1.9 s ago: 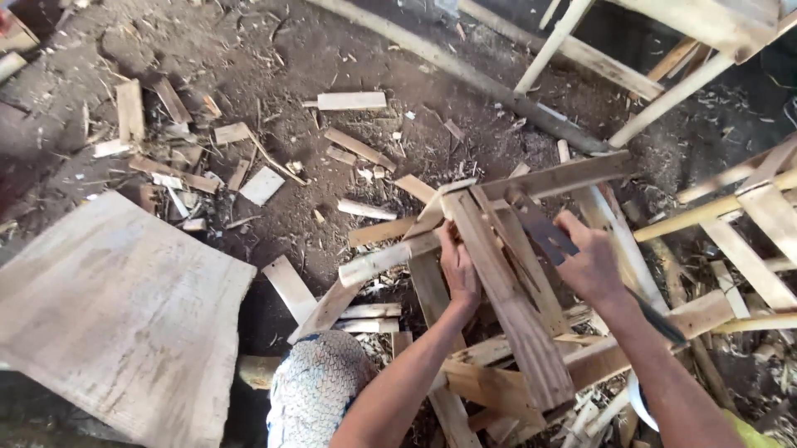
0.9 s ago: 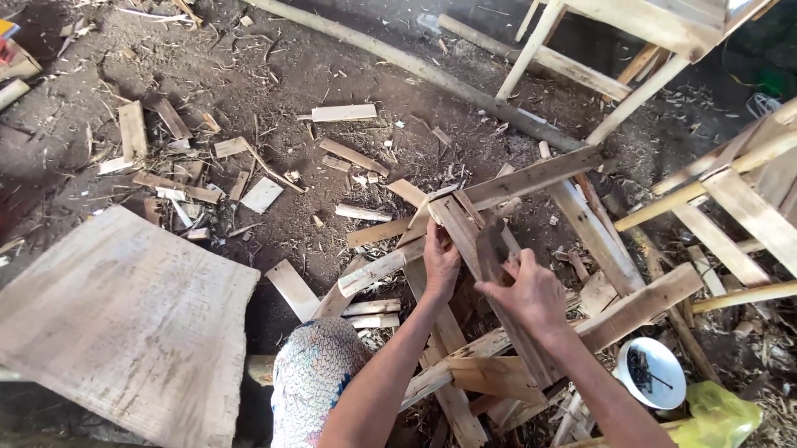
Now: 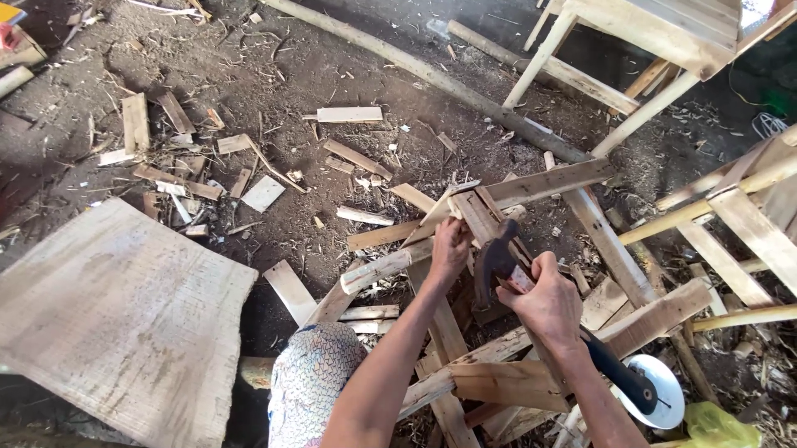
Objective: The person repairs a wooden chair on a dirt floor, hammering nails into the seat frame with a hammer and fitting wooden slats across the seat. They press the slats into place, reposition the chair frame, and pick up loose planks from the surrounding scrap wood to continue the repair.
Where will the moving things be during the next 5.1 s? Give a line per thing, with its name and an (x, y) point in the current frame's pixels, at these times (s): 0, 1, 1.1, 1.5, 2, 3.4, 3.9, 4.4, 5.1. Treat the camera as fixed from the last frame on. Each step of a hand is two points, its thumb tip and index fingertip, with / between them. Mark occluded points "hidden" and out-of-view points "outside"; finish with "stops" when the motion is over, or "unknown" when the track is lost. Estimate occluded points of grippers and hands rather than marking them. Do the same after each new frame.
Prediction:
claw hammer: (548, 317) (552, 332) (555, 332) (558, 336) (555, 262) (536, 231) (557, 225) (560, 204) (567, 218)
wooden chair frame: (498, 299) (505, 305) (509, 308) (512, 310) (512, 304) stops
left hand: (473, 234)/(470, 237) (460, 227)/(458, 215) (450, 218)/(447, 210) (496, 231)/(444, 196) (485, 234)/(457, 207) (486, 233)/(461, 205) (486, 235)/(460, 207) (482, 235)/(456, 206) (479, 237)/(450, 211)
right hand: (495, 293)/(533, 281) (493, 305)/(525, 289) (498, 304)/(531, 289) (504, 314)/(526, 290) (527, 233)/(529, 233) (502, 211)/(515, 206) (527, 213)/(531, 212) (536, 196)/(539, 205) (547, 197)/(547, 200)

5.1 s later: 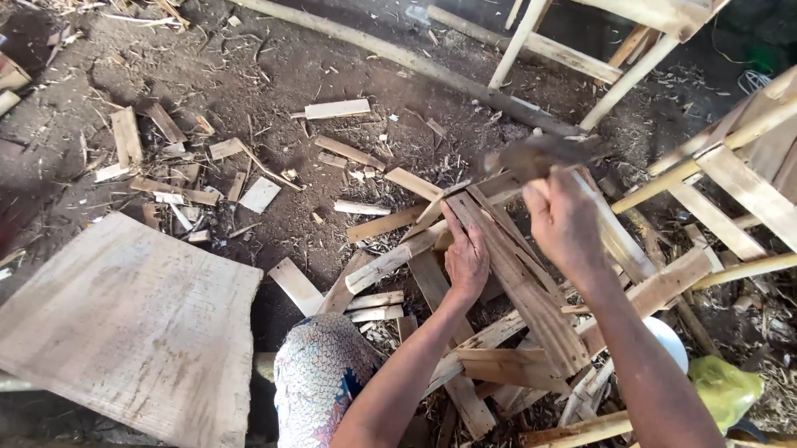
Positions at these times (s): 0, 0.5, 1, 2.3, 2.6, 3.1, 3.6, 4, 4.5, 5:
claw hammer: (558, 199) (573, 307) (565, 308) (538, 213) (565, 203) (665, 300) hidden hidden hidden hidden
wooden chair frame: (511, 286) (511, 288) (510, 286) (512, 287) (511, 282) (507, 286) (522, 307) (562, 335) (576, 340) (564, 343)
left hand: (473, 226)/(443, 203) (476, 233)/(448, 200) (466, 227)/(464, 232) (514, 236)/(510, 247) (512, 237)/(508, 248) (500, 238)/(501, 244) (562, 234)/(533, 227) (623, 276)/(601, 260) (659, 283)/(644, 276) (662, 301)/(655, 290)
right hand: (536, 180)/(536, 184) (533, 261)/(545, 258) (530, 260)/(542, 256) (505, 211)/(516, 206) (537, 180)/(546, 186) (630, 245)/(618, 251) outside outside outside (613, 353)/(665, 281)

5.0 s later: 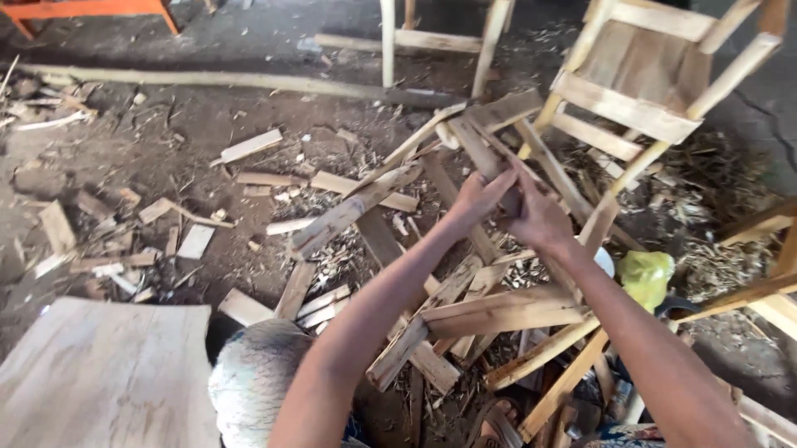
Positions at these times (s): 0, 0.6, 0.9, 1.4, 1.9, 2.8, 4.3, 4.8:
wooden chair frame: (461, 236) (466, 242) (465, 224) (485, 179) (472, 206) (464, 199) (483, 188) (468, 195)
left hand: (514, 177)/(515, 174) (408, 272)/(395, 287) (422, 263)/(420, 260) (387, 143)/(396, 128) (352, 143)/(352, 142) (416, 205)/(391, 223) (385, 108)/(389, 117) (381, 108)/(386, 116)
right hand: (489, 226)/(508, 160) (493, 209)/(501, 144) (527, 195)/(538, 137) (584, 187)/(599, 176) (542, 217)/(553, 220) (608, 128)/(578, 145) (602, 158)/(601, 157) (567, 180)/(564, 185)

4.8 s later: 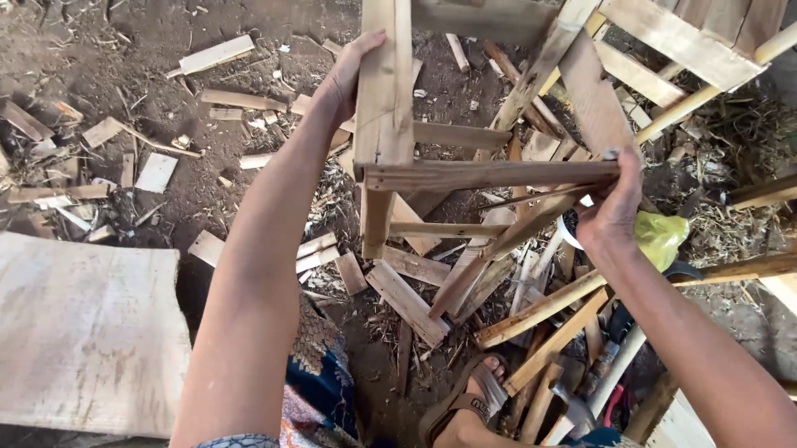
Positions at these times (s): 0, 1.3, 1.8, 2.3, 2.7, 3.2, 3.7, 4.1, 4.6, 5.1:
wooden chair frame: (486, 156) (480, 138) (474, 142) (469, 139) (486, 136) (484, 124) (465, 130) (470, 139) (475, 136) (478, 152)
wide pale wooden slat: (411, 227) (411, 227) (403, 236) (387, 230) (438, 284) (577, 238) (622, 79) (599, 112) (607, 126) (613, 133)
short reddish-brown plank: (458, 284) (498, 297) (493, 306) stops
left hand: (378, 32)/(386, 42) (474, 115)/(458, 114) (472, 121)/(460, 114) (464, 123)/(460, 120) (476, 165)/(470, 159) (432, 124)/(430, 112) (385, 97)/(362, 63) (401, 95)/(370, 40) (390, 87)/(366, 36) (386, 130)/(356, 89)
right hand: (619, 145)/(609, 147) (496, 297)/(484, 290) (418, 252)/(437, 243) (426, 237)/(428, 240) (447, 277)/(461, 282) (672, 261)/(645, 234) (609, 134)/(606, 113) (607, 165)/(600, 144) (608, 169)/(603, 145) (619, 179)/(614, 179)

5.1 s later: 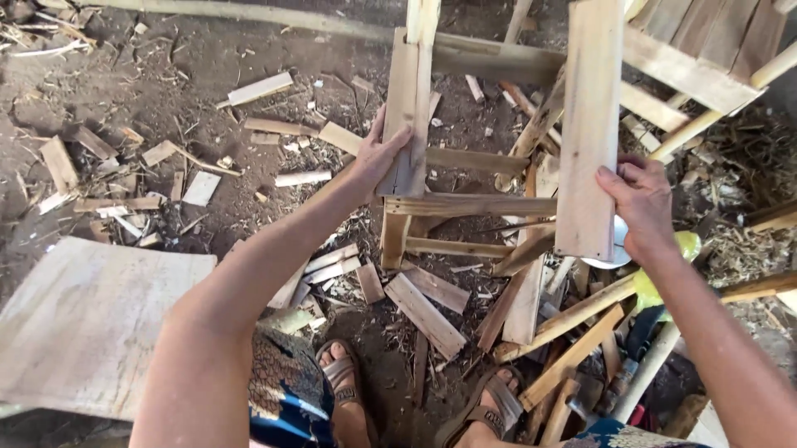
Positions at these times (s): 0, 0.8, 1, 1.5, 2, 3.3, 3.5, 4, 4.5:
wooden chair frame: (486, 162) (496, 148) (498, 150) (503, 152) (502, 151) (498, 136) stops
wide pale wooden slat: (590, 128) (453, 114) (451, 116) (455, 118) (453, 118) (463, 133) (463, 133) (463, 133) (469, 125)
pale wooden slat with knot: (342, 139) (342, 139) (342, 139) (342, 139) (342, 139) (342, 139) (342, 139) (353, 121) (351, 128)
left hand: (410, 130)/(386, 100) (416, 118)/(399, 96) (416, 120)/(398, 98) (418, 122)/(398, 100) (417, 123)/(399, 102) (358, 156)/(357, 148) (375, 171)/(379, 145) (375, 168)/(387, 154) (373, 163)/(381, 151)
right hand: (602, 173)/(599, 175) (462, 133)/(461, 146) (458, 133)/(456, 144) (456, 138)/(454, 141) (457, 136)/(462, 125) (486, 111)/(484, 102) (490, 120)/(485, 105) (492, 129)/(485, 125) (458, 149)/(484, 115)

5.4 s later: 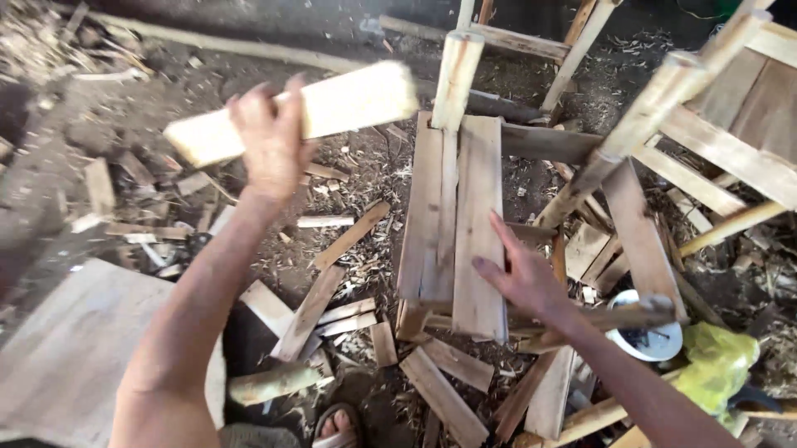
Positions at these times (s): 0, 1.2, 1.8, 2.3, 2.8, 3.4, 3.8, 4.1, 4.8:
wide pale wooden slat: (479, 227) (460, 235) stops
pale wooden slat with knot: (293, 115) (507, 236) (504, 238) stops
long orange-brown plank: outside outside outside outside outside outside (574, 438) (589, 435) (673, 375)
left hand: (315, 140)/(302, 79) (434, 214)/(430, 194) (430, 217)/(436, 199) (340, 207)/(331, 189) (278, 313)/(271, 311) (326, 358)/(312, 336) (326, 355)/(315, 337) (326, 355)/(315, 334) (337, 299)/(323, 279)
right hand: (472, 260)/(490, 210) (509, 243)/(519, 222) (511, 245)/(523, 224) (545, 253)/(545, 233) (543, 245)/(536, 230) (703, 339)/(729, 323) (581, 433)/(603, 440) (580, 432)/(587, 434) (643, 377)/(647, 375)

